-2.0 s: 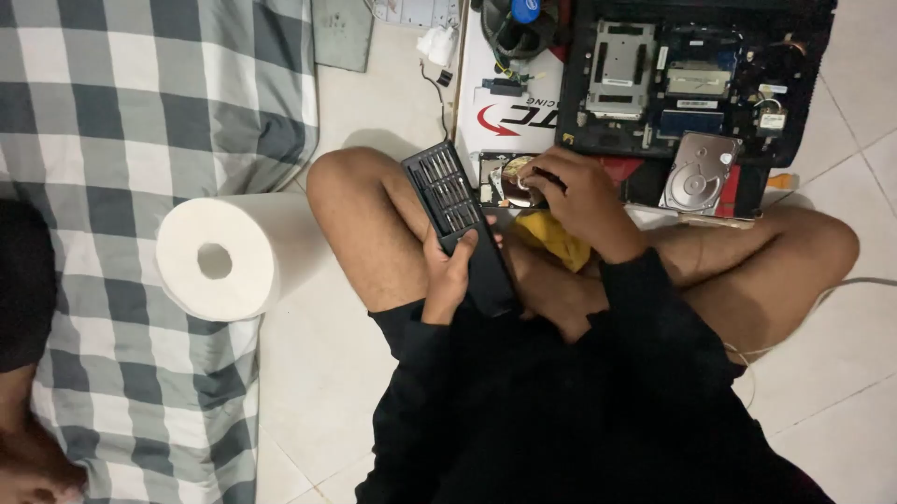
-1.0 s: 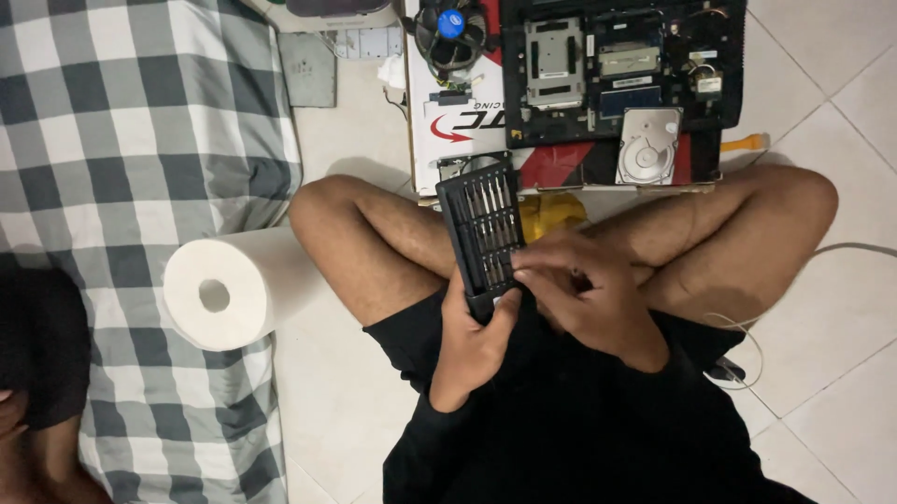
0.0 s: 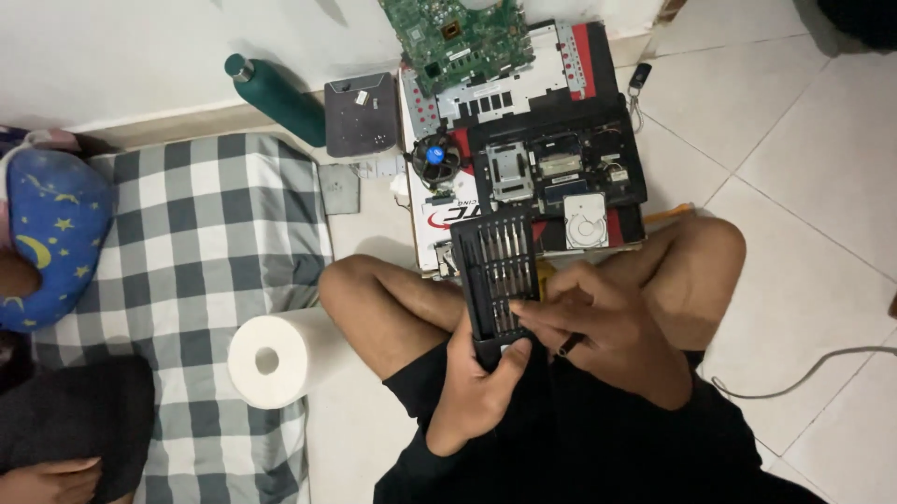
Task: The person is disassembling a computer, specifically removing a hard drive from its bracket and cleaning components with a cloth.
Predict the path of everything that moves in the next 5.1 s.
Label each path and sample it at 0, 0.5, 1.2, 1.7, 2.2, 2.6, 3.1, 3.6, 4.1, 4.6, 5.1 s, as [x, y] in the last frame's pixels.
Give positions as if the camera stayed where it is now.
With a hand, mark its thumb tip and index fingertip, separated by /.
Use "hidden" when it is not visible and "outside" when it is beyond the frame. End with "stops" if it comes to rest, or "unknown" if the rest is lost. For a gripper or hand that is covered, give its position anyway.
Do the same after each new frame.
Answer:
black screwdriver bit case: [506, 315] [496, 279] [494, 270] [491, 270] [488, 272] [487, 272] [482, 268] [480, 262] [433, 256] [426, 273] [428, 274]
black precision screwdriver: [572, 342] [587, 300] [586, 284] [580, 286] [575, 289] [554, 288] [537, 280] [532, 269] [523, 200] [488, 240] [478, 249]
left hand: [522, 348]/[521, 308] [515, 312]/[511, 260] [512, 305]/[508, 255] [509, 306]/[507, 254] [507, 308]/[503, 255] [507, 305]/[499, 261] [502, 297]/[496, 256] [500, 292]/[491, 250] [446, 258]/[436, 244] [430, 259]/[424, 253] [433, 258]/[426, 254]
right hand: [545, 340]/[517, 312] [524, 303]/[519, 275] [528, 285]/[518, 247] [523, 286]/[514, 246] [522, 283]/[511, 246] [521, 261]/[506, 229] [508, 256]/[499, 222] [506, 269]/[495, 218] [495, 194]/[499, 202] [480, 244]/[475, 243] [482, 245]/[475, 252]

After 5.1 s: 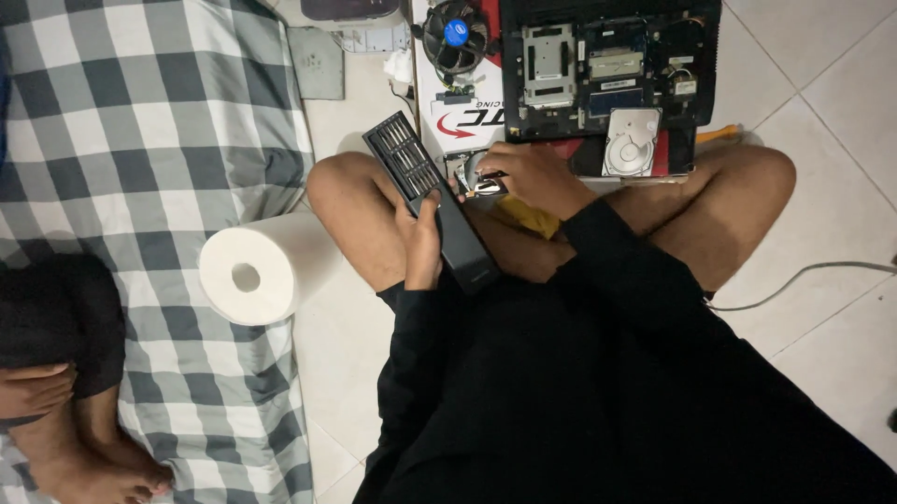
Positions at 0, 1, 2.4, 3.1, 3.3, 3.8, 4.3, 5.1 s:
black screwdriver bit case: [432, 204] [444, 198] [506, 234] [506, 237] [508, 240] [512, 242] [514, 243] [487, 227]
black precision screwdriver: [492, 175] [528, 152] [620, 223] [600, 260] [599, 276] [624, 273] [599, 263] [551, 195]
left hand: [440, 185]/[431, 178] [459, 201]/[453, 184] [522, 272]/[520, 220] [522, 276]/[519, 227] [524, 280]/[524, 230] [527, 279]/[525, 232] [529, 280]/[524, 227] [502, 253]/[501, 217]
right hand: [497, 171]/[489, 179] [501, 162]/[505, 153] [538, 215]/[540, 184] [535, 222]/[542, 193] [537, 227]/[546, 202] [541, 228]/[555, 201] [526, 217]/[539, 172] [510, 159]/[495, 142]

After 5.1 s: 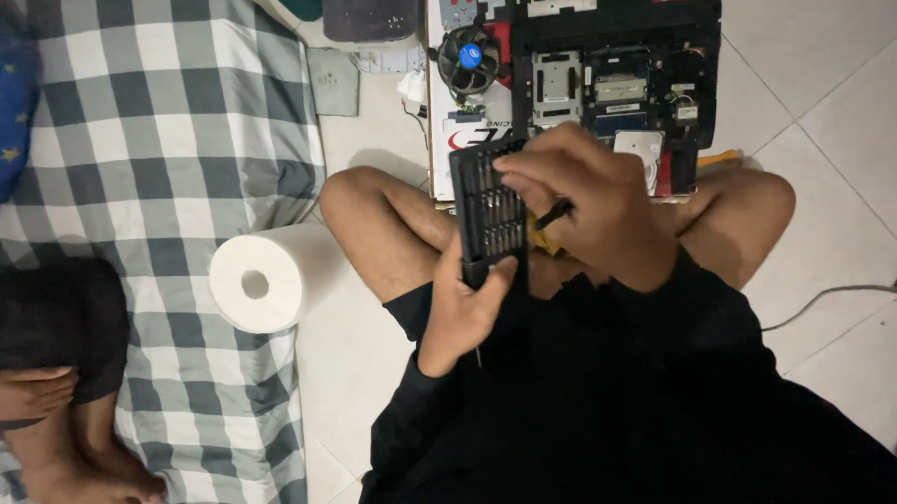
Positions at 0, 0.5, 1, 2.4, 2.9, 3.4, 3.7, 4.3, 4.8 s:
black screwdriver bit case: [493, 242] [429, 216] [436, 216] [438, 215] [461, 232] [492, 274] [483, 279] [507, 292] [500, 277]
black precision screwdriver: [555, 213] [523, 173] [519, 178] [511, 184] [539, 164] [543, 252] [569, 252] [589, 243] [570, 247]
small silver screwdriver bit: [498, 174] hidden hidden hidden hidden [505, 251] [526, 247] hidden hidden
left hand: [507, 267]/[506, 232] [436, 208]/[425, 196] [441, 208]/[429, 195] [442, 206]/[431, 193] [485, 227]/[477, 211] [505, 268]/[485, 243] [497, 264]/[486, 255] [518, 269]/[508, 257] [558, 278]/[560, 274]
right hand: [517, 178]/[503, 161] [505, 176]/[499, 172] [502, 179]/[491, 174] [501, 182]/[503, 184] [508, 161]/[507, 160] [517, 243]/[517, 246] [542, 244]/[539, 246] [553, 248]/[555, 252] [599, 197]/[583, 185]

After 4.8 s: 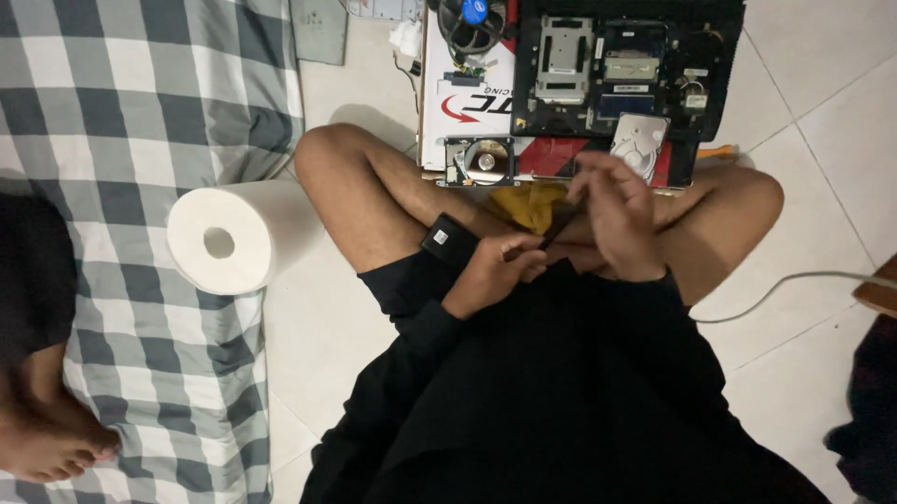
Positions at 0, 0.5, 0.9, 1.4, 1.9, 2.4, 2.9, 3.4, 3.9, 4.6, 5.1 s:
black precision screwdriver: [559, 224] [555, 220] [556, 216] [544, 217] [497, 177] [518, 115] [511, 127] [513, 124] [511, 126] [510, 160] [501, 145]
left hand: [542, 254]/[545, 251] [539, 252]/[541, 240] [537, 244]/[544, 237] [529, 243]/[540, 236] [478, 189]/[487, 192] [504, 187]/[485, 128] [496, 191]/[482, 137] [499, 189]/[483, 135] [499, 190]/[482, 136] [496, 199]/[482, 147] [496, 199]/[491, 148]
right hand: [596, 173]/[581, 159] [581, 172]/[581, 169] [585, 172]/[586, 174] [568, 183]/[562, 180] [509, 174]/[499, 163] [498, 134]/[497, 127] [491, 138]/[484, 133] [495, 135]/[486, 131] [496, 141]/[490, 138] [488, 160]/[496, 161] [492, 166]/[492, 157]

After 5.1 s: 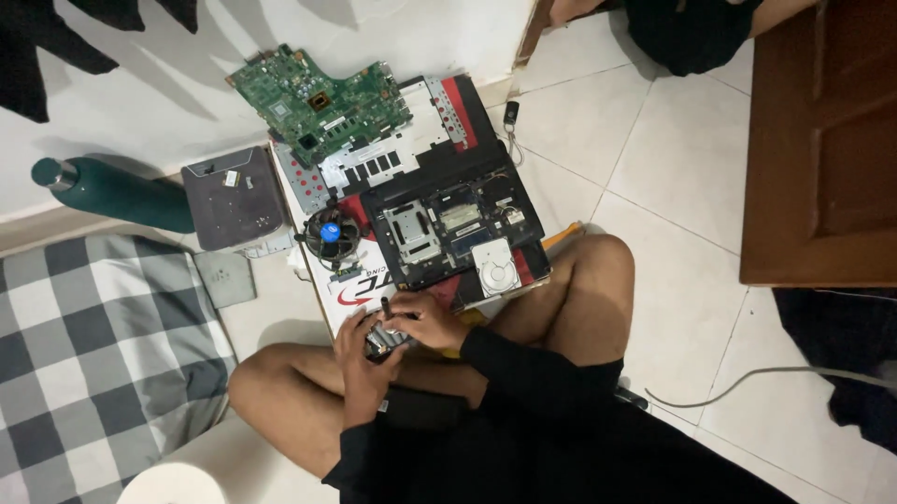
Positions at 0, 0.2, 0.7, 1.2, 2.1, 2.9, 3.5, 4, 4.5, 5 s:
left hand: [406, 350]/[381, 315] [407, 350]/[381, 316] [407, 350]/[379, 317] [407, 348]/[380, 315] [405, 345]/[387, 326] [400, 346]/[382, 321] [401, 345]/[382, 326] [401, 346]/[381, 327] [398, 337]/[379, 319] [405, 351]/[391, 336]
right hand: [388, 327]/[384, 322] [388, 328]/[382, 322] [387, 328]/[382, 324] [387, 326]/[379, 323] [386, 327]/[383, 312] [377, 304]/[395, 308] [373, 312]/[388, 303] [359, 319]/[378, 305] [353, 303]/[377, 304] [369, 321]/[371, 315]

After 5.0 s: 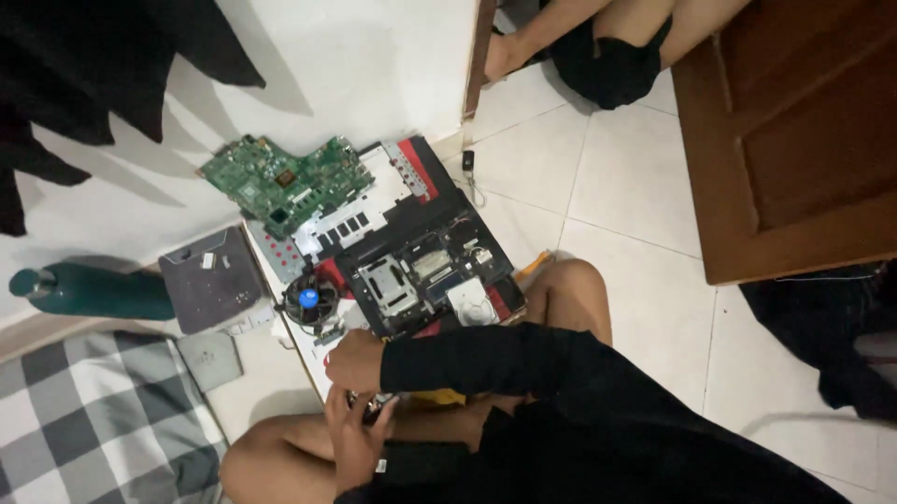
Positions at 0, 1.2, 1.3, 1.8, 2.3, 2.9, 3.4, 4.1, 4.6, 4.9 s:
right hand: [357, 380]/[358, 374] [343, 376]/[353, 374] [341, 373]/[352, 371] [351, 380]/[357, 377] [351, 382]/[355, 368] [347, 367]/[350, 362] [343, 368]/[350, 364] [374, 366]/[367, 349] [363, 355]/[368, 347] [363, 358]/[364, 344]

